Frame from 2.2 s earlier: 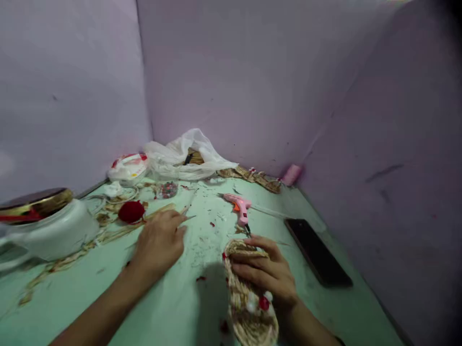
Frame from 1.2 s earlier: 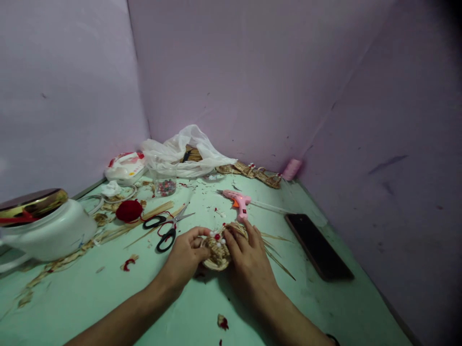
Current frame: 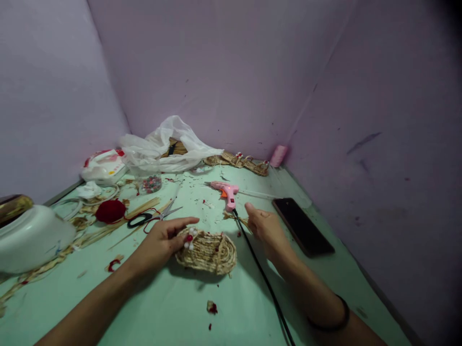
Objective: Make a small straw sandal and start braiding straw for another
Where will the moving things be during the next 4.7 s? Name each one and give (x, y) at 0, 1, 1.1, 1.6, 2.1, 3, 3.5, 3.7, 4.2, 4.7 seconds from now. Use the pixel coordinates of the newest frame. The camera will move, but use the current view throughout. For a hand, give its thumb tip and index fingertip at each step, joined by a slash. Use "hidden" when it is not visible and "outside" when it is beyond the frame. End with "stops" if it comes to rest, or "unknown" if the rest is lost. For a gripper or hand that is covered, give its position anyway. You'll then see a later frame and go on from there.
small woven straw sandal with red and white beads: (206, 252) (203, 248) (202, 247) (202, 247) (210, 246) (217, 247) stops
left hand: (196, 237)/(200, 223) (192, 255)/(184, 268) (192, 254)/(185, 266) (174, 255)/(176, 263) (190, 251)/(211, 231) (203, 251)/(207, 244) (203, 252)/(205, 244) (202, 251)/(205, 243) (203, 250)/(206, 244) (201, 249)/(203, 246)
right hand: (244, 207)/(253, 226) (219, 254)/(219, 258) (219, 254)/(218, 259) (227, 244)/(223, 245) (236, 255)/(221, 240) (221, 260)/(219, 254) (219, 263)/(218, 251) (221, 266)/(223, 253) (224, 240)/(219, 227) (226, 230)/(221, 229)

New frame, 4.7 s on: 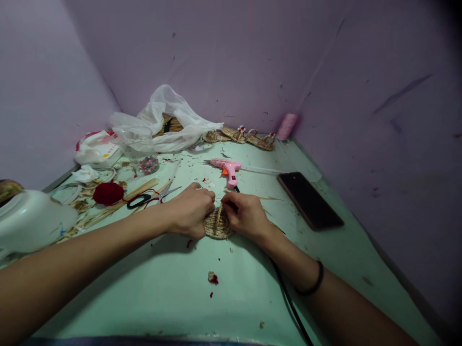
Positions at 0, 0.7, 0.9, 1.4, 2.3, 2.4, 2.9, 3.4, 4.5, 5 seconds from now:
small woven straw sandal with red and white beads: (217, 223) (215, 217) (216, 213) (216, 221) (217, 223) (216, 223) (218, 223) (218, 224) (215, 219) (215, 218)
left hand: (200, 227)/(202, 224) (208, 229)/(205, 220) (209, 224)/(203, 221) (205, 228)/(204, 222) (204, 232)/(207, 223) (203, 230)/(208, 223) (203, 227)/(204, 225) (203, 226)/(207, 224) (202, 224)/(209, 217) (203, 227)/(209, 217)
right hand: (227, 207)/(221, 206) (228, 212)/(219, 210) (228, 211)/(220, 210) (227, 210)/(220, 210) (226, 224)/(227, 224) (226, 224)/(226, 224) (268, 188)/(265, 191) (279, 194)/(274, 196) (238, 215)/(229, 211) (220, 226)/(212, 227)

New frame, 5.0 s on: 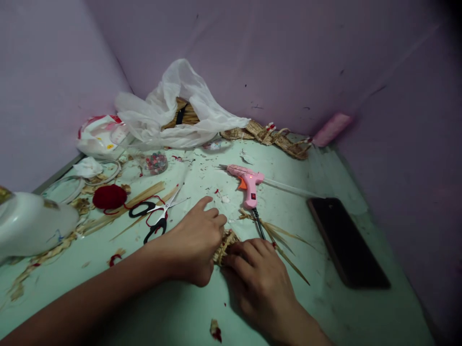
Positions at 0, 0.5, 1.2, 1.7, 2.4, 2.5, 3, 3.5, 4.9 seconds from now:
left hand: (211, 262)/(218, 246) (195, 228)/(199, 234) (210, 240)/(207, 251) (209, 246)/(205, 257) (205, 251)/(201, 260) (202, 253)/(201, 261) (201, 267)/(202, 262) (201, 263)/(204, 259) (217, 238)/(204, 246)
right hand: (231, 268)/(222, 266) (256, 238)/(251, 240) (241, 247)/(234, 251) (240, 251)/(236, 259) (239, 245)/(235, 253) (240, 246)/(235, 251) (242, 252)/(229, 250) (239, 250)/(232, 258) (236, 250)/(237, 257)

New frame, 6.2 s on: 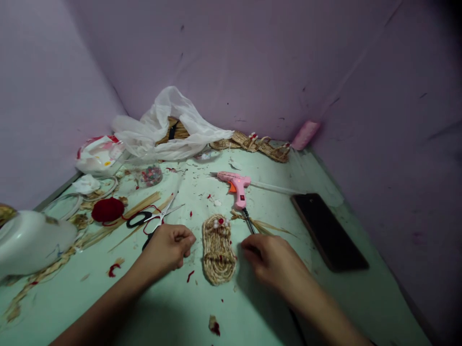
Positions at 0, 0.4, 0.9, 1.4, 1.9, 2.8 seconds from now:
small woven straw sandal with red and white beads: (218, 250) (216, 249) (217, 238) (208, 237) stops
left hand: (198, 236)/(193, 247) (200, 239)/(202, 219) (190, 245)/(203, 231) (179, 217)/(172, 205) (170, 218)/(173, 215) (184, 252)/(191, 250)
right hand: (251, 253)/(241, 256) (224, 273)/(233, 257) (235, 239)/(235, 226) (243, 247)/(239, 251) (246, 238)/(245, 237) (234, 252)/(230, 250)

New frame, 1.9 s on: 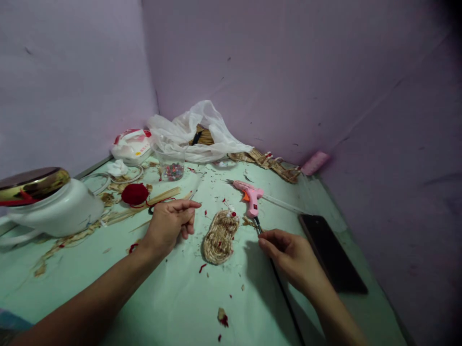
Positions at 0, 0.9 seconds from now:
left hand: (200, 208)/(198, 207) (200, 243)/(204, 244)
right hand: (259, 240)/(256, 241) (245, 252)/(241, 250)

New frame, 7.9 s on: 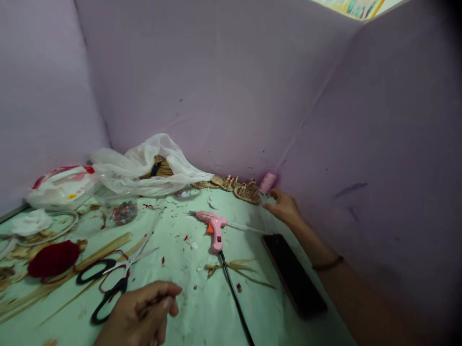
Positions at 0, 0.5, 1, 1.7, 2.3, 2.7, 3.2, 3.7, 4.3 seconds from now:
small woven straw sandal with red and white beads: (248, 193) (231, 222) (198, 278) outside outside outside outside outside outside

